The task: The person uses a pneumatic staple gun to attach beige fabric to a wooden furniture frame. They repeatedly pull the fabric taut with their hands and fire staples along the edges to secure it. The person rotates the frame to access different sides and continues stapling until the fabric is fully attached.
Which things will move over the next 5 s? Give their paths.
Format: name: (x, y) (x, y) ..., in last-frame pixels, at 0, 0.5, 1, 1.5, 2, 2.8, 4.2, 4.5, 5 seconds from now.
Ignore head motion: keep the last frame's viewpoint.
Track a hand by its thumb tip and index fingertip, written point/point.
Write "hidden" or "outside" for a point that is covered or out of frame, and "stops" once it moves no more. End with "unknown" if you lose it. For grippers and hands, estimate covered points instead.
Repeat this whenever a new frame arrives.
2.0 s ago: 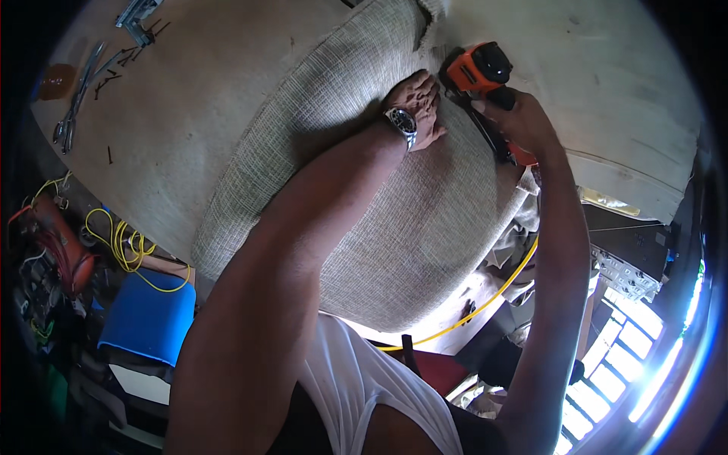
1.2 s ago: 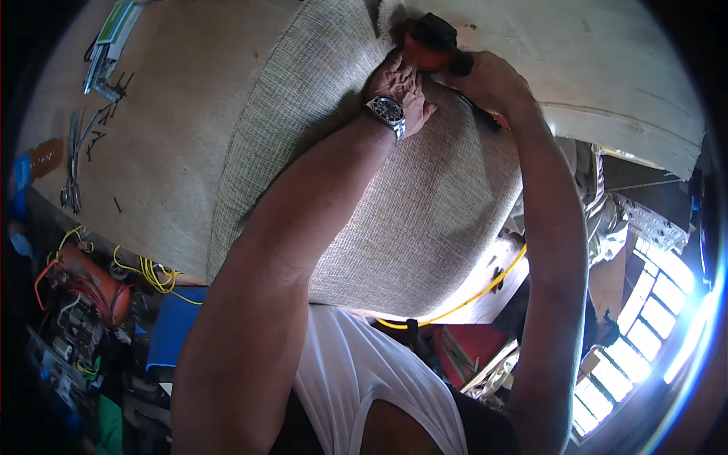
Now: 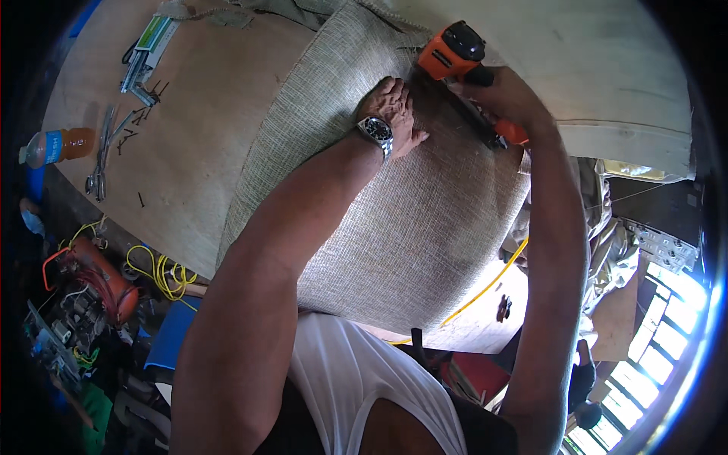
orange pneumatic staple gun: (464, 71) (437, 77) (417, 69) (426, 74) (420, 72) (471, 86) (392, 53) (415, 55) (417, 62)
wooden chair frame with beige fabric seat: (392, 165) (390, 178) (385, 172) (382, 177) (382, 170) (403, 167) (382, 167) stops
left hand: (422, 131)/(403, 91) (427, 136)/(409, 97) (427, 139)/(410, 97) (433, 141)/(416, 100) (428, 140)/(415, 99) (383, 37)/(388, 2) (360, 29)/(341, 8) (360, 35)/(360, 7) (365, 35)/(363, 10)
right hand: (450, 92)/(460, 89) (427, 98)/(447, 92) (430, 95)/(443, 87) (430, 99)/(448, 93) (437, 100)/(446, 94) (460, 106)/(466, 108) (393, 83)/(411, 82) (409, 83)/(428, 79) (413, 88)/(431, 80)

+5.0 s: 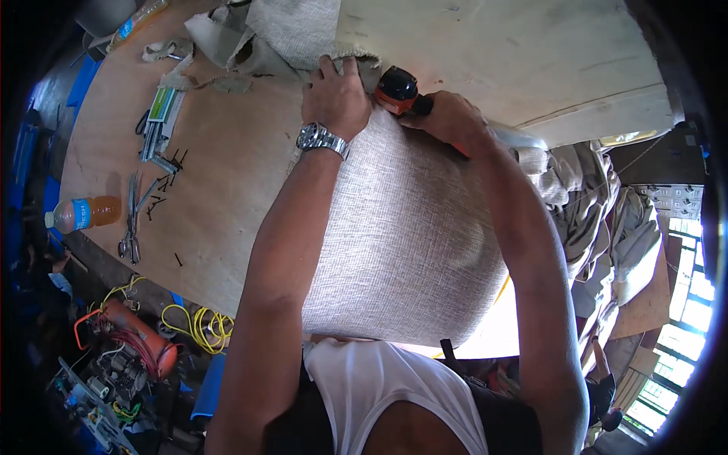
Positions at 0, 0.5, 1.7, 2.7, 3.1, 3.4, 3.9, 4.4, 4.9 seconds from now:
orange pneumatic staple gun: (404, 97) (422, 88) (422, 91) (497, 323) (509, 276) (421, 151) (384, 138) (376, 145) (532, 316)
wooden chair frame with beige fabric seat: (398, 199) (398, 196) (409, 192) (399, 238) (385, 243) (374, 247) (354, 236) (367, 250) (404, 286)
left hand: (354, 83)/(346, 60) (353, 80)/(346, 58) (351, 74)/(334, 56) (295, 159)/(251, 113) (308, 158)/(256, 119) (317, 156)/(272, 117) (312, 158)/(270, 126) (312, 155)/(270, 124) (312, 308)/(260, 278)
right hand: (406, 122)/(420, 110) (410, 111)/(423, 103) (428, 121)/(443, 110) (486, 322)/(485, 324) (507, 288)/(509, 279) (416, 179)/(433, 161) (389, 168)/(405, 147) (392, 173)/(406, 150) (517, 323)/(517, 327)

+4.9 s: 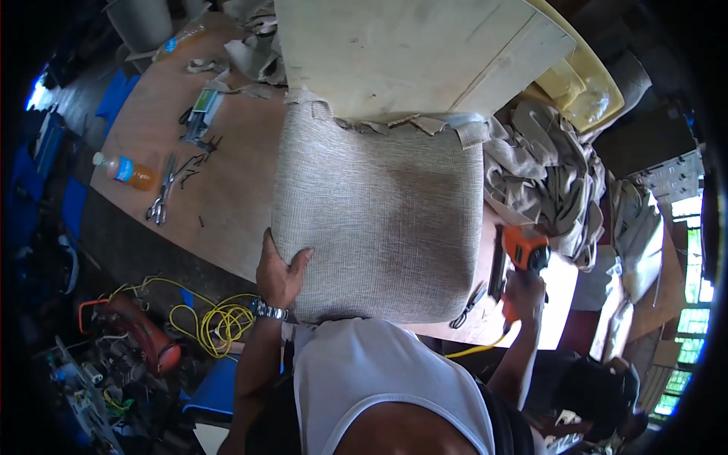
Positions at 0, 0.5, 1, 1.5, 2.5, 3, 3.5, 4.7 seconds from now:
orange pneumatic staple gun: (520, 262) (387, 253) (346, 263) (489, 331) (445, 282) (445, 289) (506, 262) (506, 262)
wooden chair frame with beige fabric seat: (381, 188) (378, 188) (378, 188) (376, 193) (408, 193) (369, 183) (390, 196) (415, 200)
left hand: (313, 252)/(272, 227) (252, 259)/(259, 255) (256, 286)/(250, 280) (275, 244)/(255, 216) (369, 278)/(361, 241) (289, 135)/(269, 119) (243, 180)/(244, 179) (293, 237)/(269, 215)
right hand: (508, 274)/(510, 283) (382, 295)/(385, 294) (325, 310)/(339, 291) (470, 340)/(470, 344) (440, 308)/(451, 280) (433, 309)/(449, 289) (387, 304)/(416, 283) (413, 315)/(418, 285)

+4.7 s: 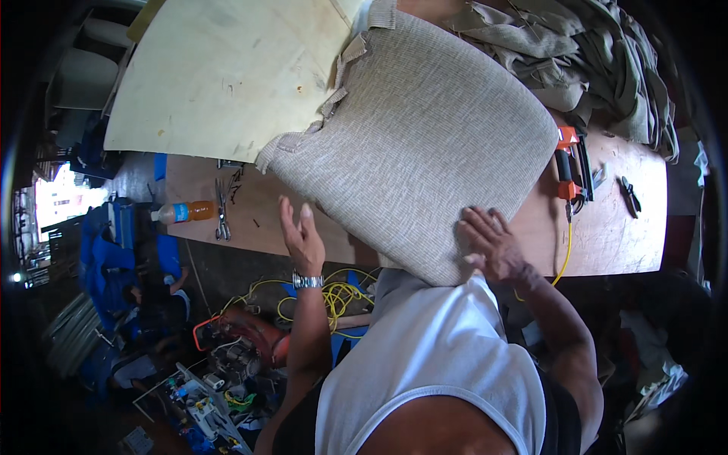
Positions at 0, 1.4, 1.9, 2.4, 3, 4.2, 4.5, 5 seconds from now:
wooden chair frame with beige fabric seat: (398, 131) (338, 91) (347, 94) (336, 95) (333, 116) (338, 104) (338, 105) (352, 109)
left hand: (313, 211)/(291, 200) (264, 189)/(266, 177) (263, 160)/(260, 158) (268, 167)/(251, 154) (288, 206)/(279, 195) (290, 157)/(287, 149) (290, 154)/(288, 150) (273, 156)/(271, 155)
right hand: (466, 255)/(465, 219) (315, 209)/(305, 188) (309, 142)/(311, 129) (293, 154)/(300, 139) (282, 157)/(277, 146) (282, 126)/(301, 141) (284, 127)/(301, 136) (307, 147)/(300, 139)

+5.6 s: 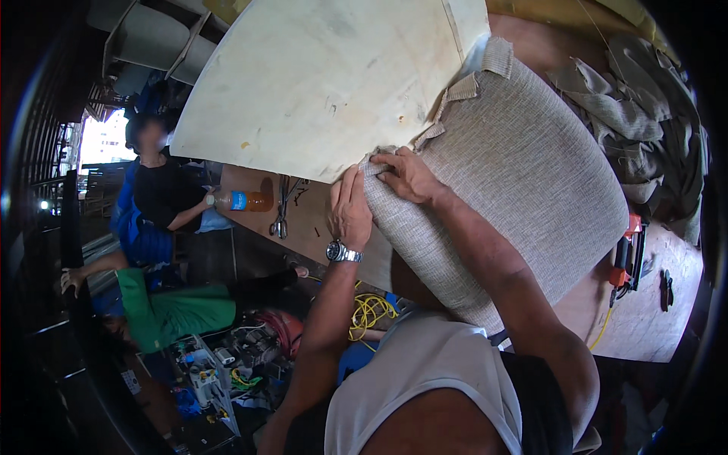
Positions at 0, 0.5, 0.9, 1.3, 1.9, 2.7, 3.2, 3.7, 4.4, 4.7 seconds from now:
left hand: (361, 187)/(360, 172) (371, 170)/(368, 168) (373, 166)/(365, 170) (376, 164)/(368, 167) (375, 166)/(368, 167) (366, 163)/(357, 172) (370, 169)/(357, 174) (372, 172)/(354, 176) (366, 175)/(350, 184) (357, 171)/(341, 165)
right hand: (382, 175)/(377, 161) (381, 164)/(381, 159) (392, 167)/(389, 151) (387, 168)/(386, 158) (382, 166)/(383, 167) (375, 170)/(379, 169) (377, 167)/(379, 168) (383, 168)/(383, 167) (380, 200)/(383, 179) (378, 206)/(380, 187)

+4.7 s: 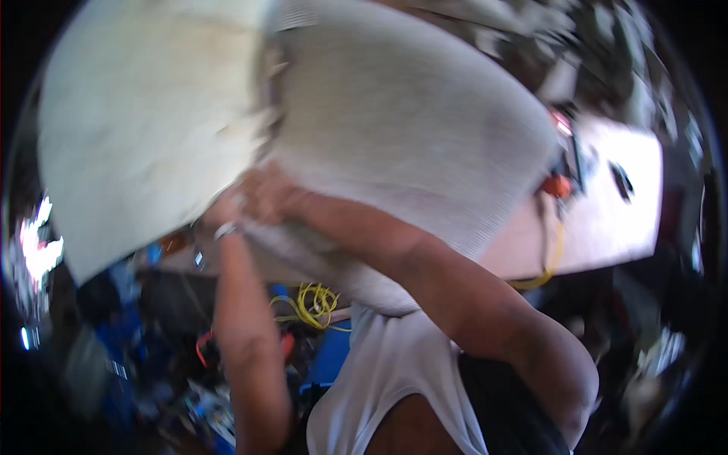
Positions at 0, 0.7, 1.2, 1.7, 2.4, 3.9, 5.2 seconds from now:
orange pneumatic staple gun: (564, 157) (555, 134) (568, 135) (529, 198) (270, 196) (274, 198) (267, 207)
wooden chair frame with beige fabric seat: (358, 131) (349, 139) (345, 141) (333, 156) (344, 127) (357, 120) (364, 118)
left hand: (230, 182)/(217, 181) (223, 187)/(217, 191) (233, 182)/(223, 189) (236, 185)/(228, 195) (268, 185)/(259, 185) (268, 197)/(262, 184) (272, 198)/(268, 184)
right hand: (250, 212)/(250, 190) (534, 161)/(543, 151) (551, 153)/(557, 150) (554, 236)/(528, 235) (241, 184)/(260, 200) (242, 193)/(263, 201) (236, 203)/(261, 212)

